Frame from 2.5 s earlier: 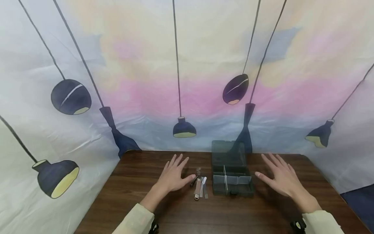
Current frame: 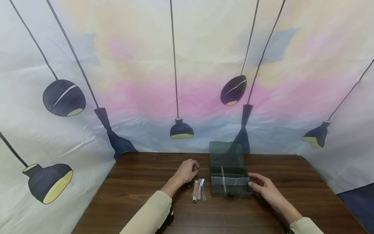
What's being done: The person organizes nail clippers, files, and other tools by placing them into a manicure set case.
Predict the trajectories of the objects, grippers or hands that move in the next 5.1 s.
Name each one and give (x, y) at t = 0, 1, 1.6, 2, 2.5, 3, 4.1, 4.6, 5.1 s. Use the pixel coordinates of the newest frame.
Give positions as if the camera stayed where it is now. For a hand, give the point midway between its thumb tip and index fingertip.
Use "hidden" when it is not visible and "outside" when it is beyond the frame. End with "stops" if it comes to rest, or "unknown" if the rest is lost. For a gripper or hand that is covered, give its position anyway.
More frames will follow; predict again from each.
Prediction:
small metal clip: (197, 169) (210, 166) hidden hidden hidden hidden hidden hidden hidden
small dark metal piece: (196, 175) hidden hidden hidden hidden (196, 175) (203, 171) (214, 170) hidden
left hand: (193, 171) (206, 169) (215, 172) (207, 169) (194, 170) (194, 172) (199, 170) (210, 172) (209, 172)

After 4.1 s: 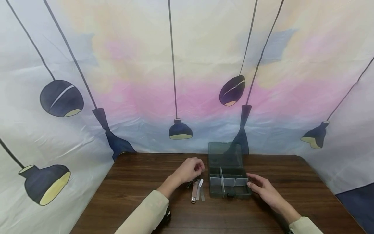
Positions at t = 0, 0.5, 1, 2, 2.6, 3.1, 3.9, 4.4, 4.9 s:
small dark metal piece: (202, 172) (213, 171) hidden hidden hidden hidden hidden hidden hidden
short metal tool: hidden hidden hidden hidden (191, 181) (192, 179) (211, 168) (229, 168) (233, 175)
left hand: (198, 171) (208, 173) (208, 172) (189, 179) (186, 184) (185, 181) (206, 170) (224, 170) (225, 171)

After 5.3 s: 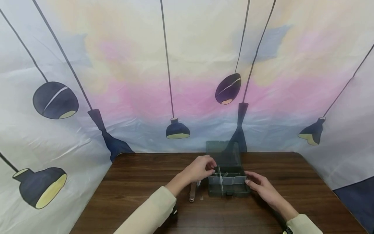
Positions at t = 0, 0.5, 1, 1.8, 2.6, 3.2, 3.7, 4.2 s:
silver nail clipper: (192, 192) (192, 192) (192, 192) (192, 190) (198, 176) (218, 167) (233, 168) (234, 171)
left hand: (211, 170) (196, 175) (189, 181) (190, 187) (196, 176) (216, 169) (231, 168) (232, 171)

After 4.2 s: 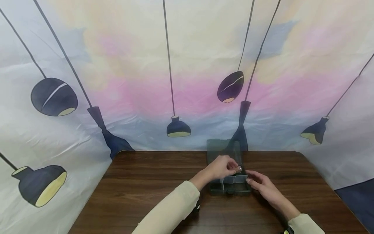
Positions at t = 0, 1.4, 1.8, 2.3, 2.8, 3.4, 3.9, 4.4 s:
silver nail clipper: (236, 170) (234, 179) stops
slim metal manicure tool: hidden hidden (198, 183) (198, 182) (197, 181) (203, 177) (217, 178) (233, 179)
left hand: (233, 170) (199, 179) (199, 184) (198, 187) (194, 190) (194, 181) (208, 180) (223, 180)

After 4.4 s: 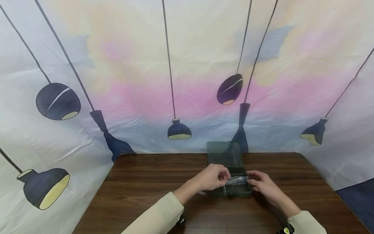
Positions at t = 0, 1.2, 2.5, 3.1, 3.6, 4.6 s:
slim metal manicure tool: (234, 180) (240, 186) (236, 190) (236, 190) (236, 190) hidden
flat metal nail file: (202, 193) hidden (200, 192) (201, 191) (201, 190) (232, 182)
left hand: (224, 181) (235, 186) (192, 188) (192, 191) (192, 190) (222, 183)

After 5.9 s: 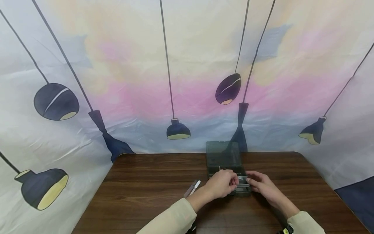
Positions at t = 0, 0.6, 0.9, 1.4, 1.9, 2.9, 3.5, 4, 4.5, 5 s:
metal tweezers: (190, 189) (190, 189) (190, 189) (190, 189) (192, 184) (194, 184) (195, 184) (199, 182) (203, 181) (216, 179)
left hand: (233, 187) (228, 184) (212, 179) (194, 180) (188, 185) (187, 186) (188, 186) (192, 183) (197, 182) (208, 179)

